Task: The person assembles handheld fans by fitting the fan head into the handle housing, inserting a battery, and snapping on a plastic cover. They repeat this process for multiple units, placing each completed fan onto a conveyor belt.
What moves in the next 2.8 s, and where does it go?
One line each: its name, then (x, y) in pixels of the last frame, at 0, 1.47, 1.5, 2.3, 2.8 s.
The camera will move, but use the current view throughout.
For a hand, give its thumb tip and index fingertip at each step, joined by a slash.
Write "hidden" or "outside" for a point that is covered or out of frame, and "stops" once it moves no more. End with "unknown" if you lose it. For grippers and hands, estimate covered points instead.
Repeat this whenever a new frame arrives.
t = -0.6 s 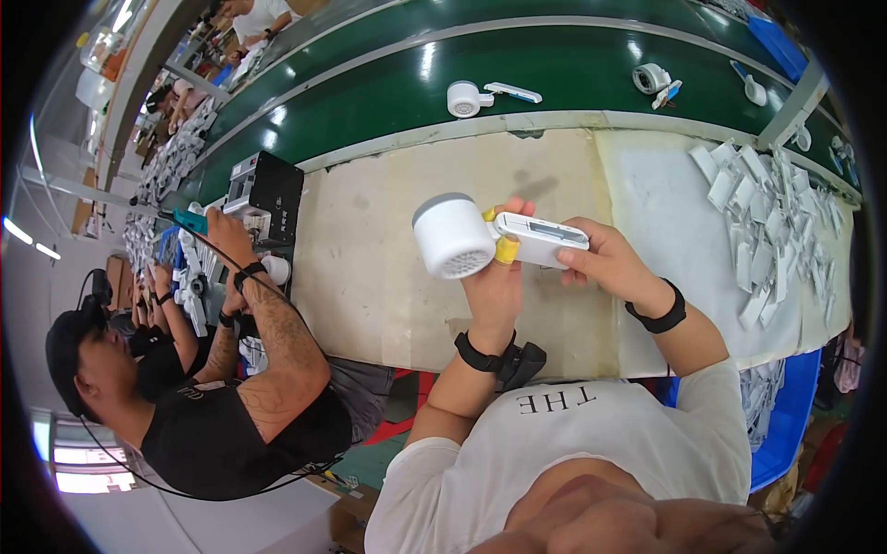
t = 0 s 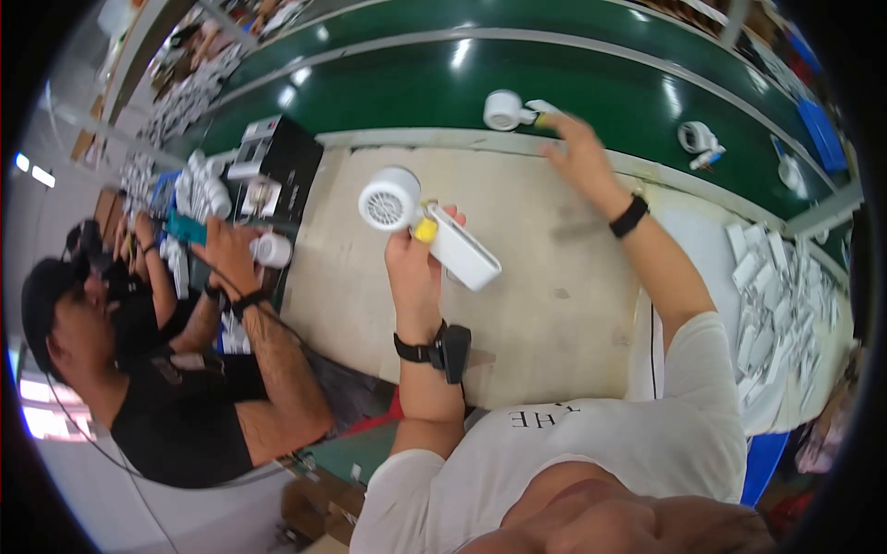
white handheld fan: (424, 226) (348, 265) stops
round white fan head with gray rim: (504, 109) (614, 250) (611, 252) (628, 295) (647, 274)
white fan handle housing with blue battery: (546, 111) (615, 272) (612, 277) (569, 309) (583, 283)
left hand: (434, 218)/(436, 206) (564, 266)/(563, 265) (576, 272)/(578, 274) (572, 281)/(593, 277) (585, 310)/(586, 299)
right hand: (544, 147)/(547, 121) (607, 297)/(603, 262) (602, 300)/(599, 266) (608, 329)/(633, 261) (639, 293)/(634, 289)

